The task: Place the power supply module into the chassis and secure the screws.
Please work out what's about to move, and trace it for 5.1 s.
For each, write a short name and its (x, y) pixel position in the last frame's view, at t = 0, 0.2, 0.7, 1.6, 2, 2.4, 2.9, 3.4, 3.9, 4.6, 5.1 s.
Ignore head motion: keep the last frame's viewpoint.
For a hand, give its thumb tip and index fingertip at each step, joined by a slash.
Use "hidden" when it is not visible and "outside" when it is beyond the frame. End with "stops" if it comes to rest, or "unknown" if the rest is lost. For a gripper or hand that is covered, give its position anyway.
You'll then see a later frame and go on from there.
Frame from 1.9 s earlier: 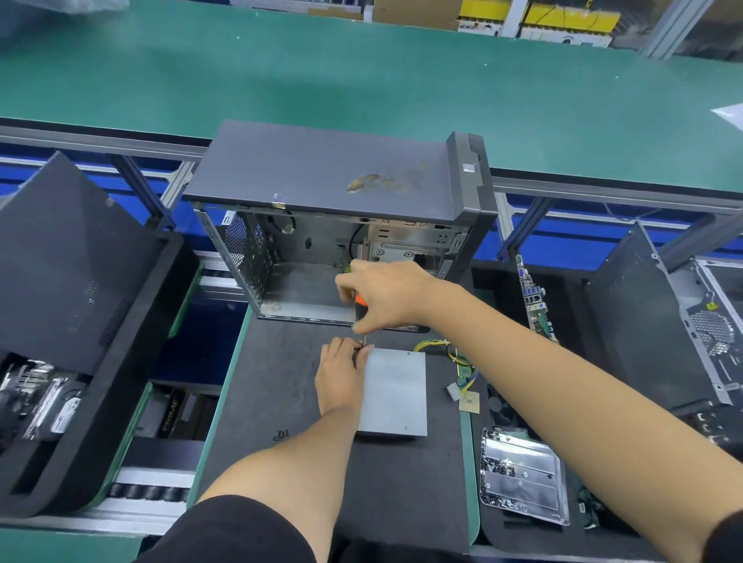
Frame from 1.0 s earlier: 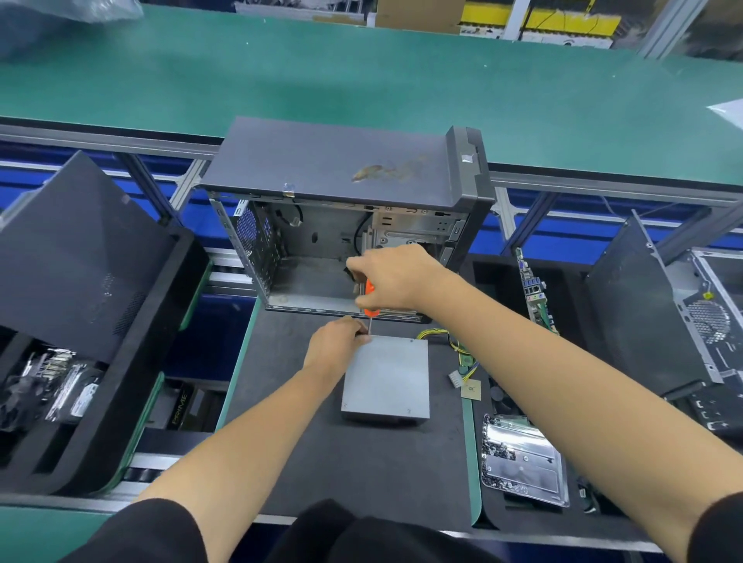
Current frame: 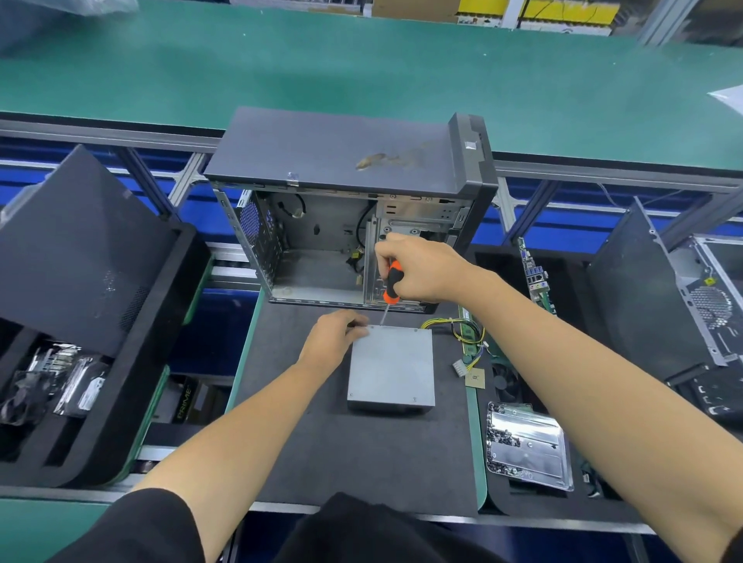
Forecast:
orange and black screwdriver: (392, 288) (388, 288) (382, 288) (375, 292) (369, 289) (369, 293) (373, 291) (370, 289) (378, 292) (375, 290) (370, 288)
left hand: (365, 330)/(364, 322) (367, 331)/(368, 326) (371, 328)/(368, 328) (372, 324)/(369, 326) (372, 323)/(369, 325) (369, 320)/(374, 320) (384, 318)/(366, 324) (367, 328)/(379, 323) (382, 323)/(374, 320) (386, 319)/(366, 323) (367, 321)/(374, 321)
right hand: (405, 282)/(389, 277) (397, 288)/(385, 278) (393, 284)/(379, 277) (357, 269)/(362, 259) (364, 283)/(354, 278) (373, 279)/(353, 276) (358, 271)/(366, 265) (363, 289)/(344, 276) (369, 278)/(368, 274) (355, 271)/(368, 261) (375, 280)/(356, 282)

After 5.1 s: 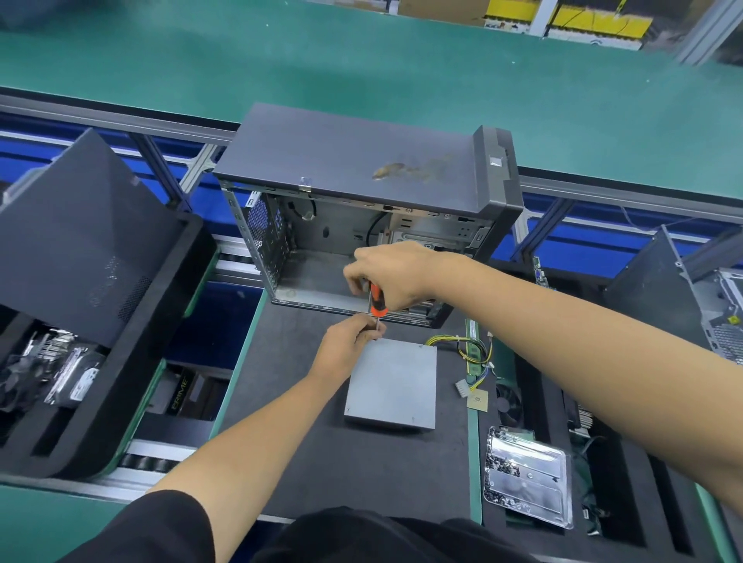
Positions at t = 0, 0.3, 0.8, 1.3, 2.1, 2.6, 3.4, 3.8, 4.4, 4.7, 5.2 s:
orange and black screwdriver: (377, 303) (383, 305) (379, 307) (381, 307) (379, 304) (383, 305) (380, 306) (385, 302) (403, 305) stops
left hand: (371, 334)/(379, 334) (374, 333)/(378, 335) (384, 333)/(369, 337) (373, 335)/(377, 338) (376, 348)/(372, 336) (371, 342)/(373, 338) (365, 338)/(367, 335) (367, 337)/(368, 338) stops
right hand: (384, 294)/(364, 295) (360, 277)/(368, 264) (363, 282)/(378, 283) (364, 291)/(375, 274) (371, 307)/(364, 292) (371, 288)/(367, 273) (374, 300)/(365, 283) (394, 290)/(376, 288) (409, 292)/(395, 288) stops

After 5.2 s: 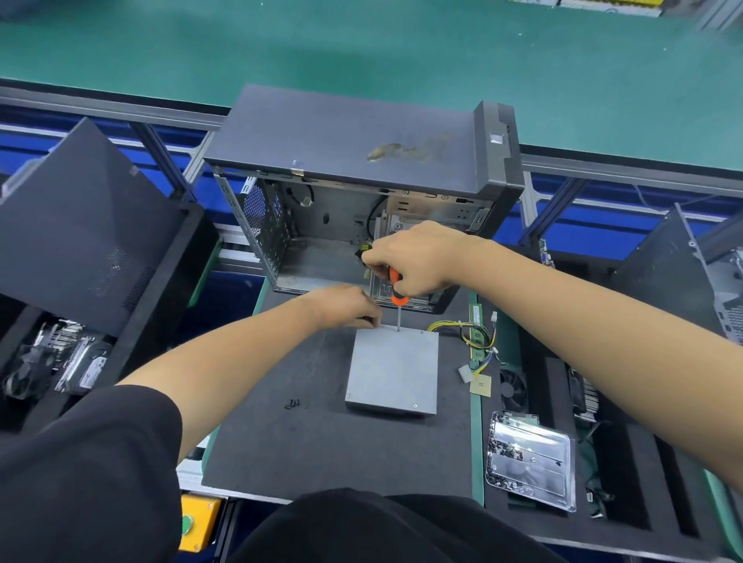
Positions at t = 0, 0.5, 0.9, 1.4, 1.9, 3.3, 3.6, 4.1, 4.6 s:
orange and black screwdriver: (398, 293) (420, 289) (430, 292) (429, 289) (427, 295) (431, 294) (435, 297) stops
left hand: (372, 323)/(369, 325) (389, 325)/(390, 317) (419, 328)/(417, 330) (414, 325)/(415, 330) (417, 327)/(419, 330) (426, 333)/(421, 329) stops
right hand: (403, 278)/(389, 275) (423, 277)/(415, 270) (428, 278)/(425, 270) (427, 275)/(425, 266) (429, 288)/(420, 282) (435, 287)/(431, 280) (431, 294)/(432, 278) (447, 292)/(428, 288) (439, 290)/(421, 279)

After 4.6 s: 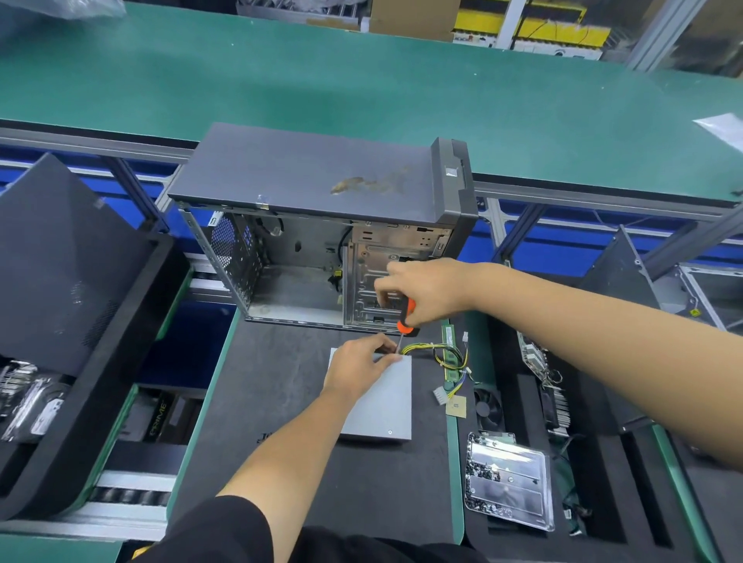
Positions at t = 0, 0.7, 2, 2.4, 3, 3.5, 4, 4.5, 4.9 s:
right hand: (407, 314)/(389, 304) (392, 297)/(401, 291) (411, 308)/(396, 314) (394, 303)/(388, 301) (404, 307)/(400, 310) (399, 300)/(399, 298) (394, 302)/(390, 292) (398, 300)/(397, 289) (398, 308)/(397, 293)

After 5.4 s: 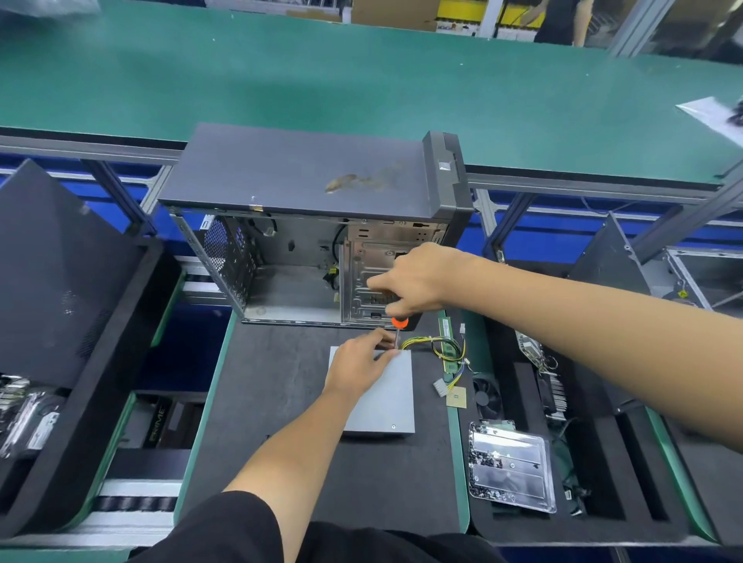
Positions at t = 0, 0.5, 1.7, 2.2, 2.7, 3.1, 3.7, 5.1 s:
right hand: (387, 304)/(389, 289) (407, 313)/(389, 301) (391, 300)/(393, 288) (392, 298)/(393, 289) (396, 302)/(393, 287) (401, 312)/(393, 293) (404, 319)/(397, 307) (410, 319)/(402, 310)

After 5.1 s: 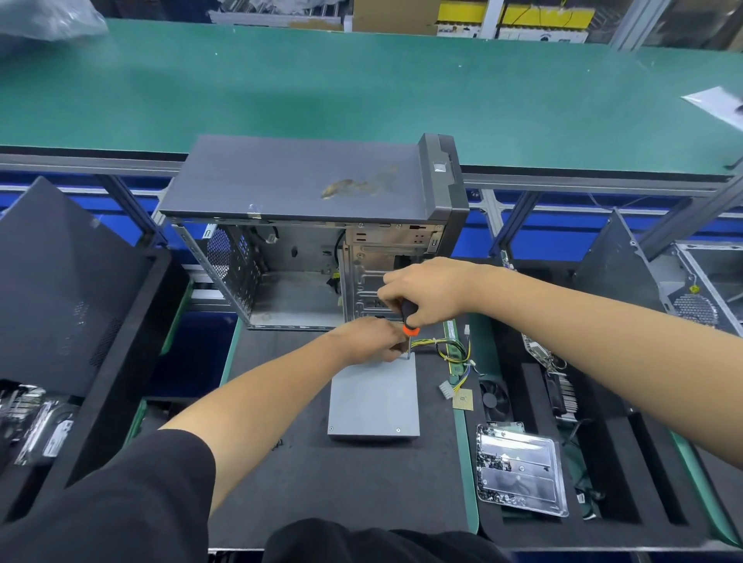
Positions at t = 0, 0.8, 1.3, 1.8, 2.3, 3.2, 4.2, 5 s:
orange and black screwdriver: (410, 322) (340, 360) (306, 398) (317, 397) (324, 401) (323, 402) (320, 411) (309, 419)
left hand: (395, 349)/(393, 349) (330, 398)/(327, 393) (281, 436)/(286, 423) (284, 444)/(286, 430) (329, 437)/(324, 429) (327, 437)/(328, 430) (333, 438)/(329, 427) (335, 432)/(334, 422)
right hand: (411, 320)/(402, 312) (341, 363)/(335, 348) (309, 404)/(303, 389) (320, 398)/(309, 389) (325, 395)/(319, 388) (317, 394)/(322, 385) (325, 411)/(314, 399) (322, 408)/(309, 414)

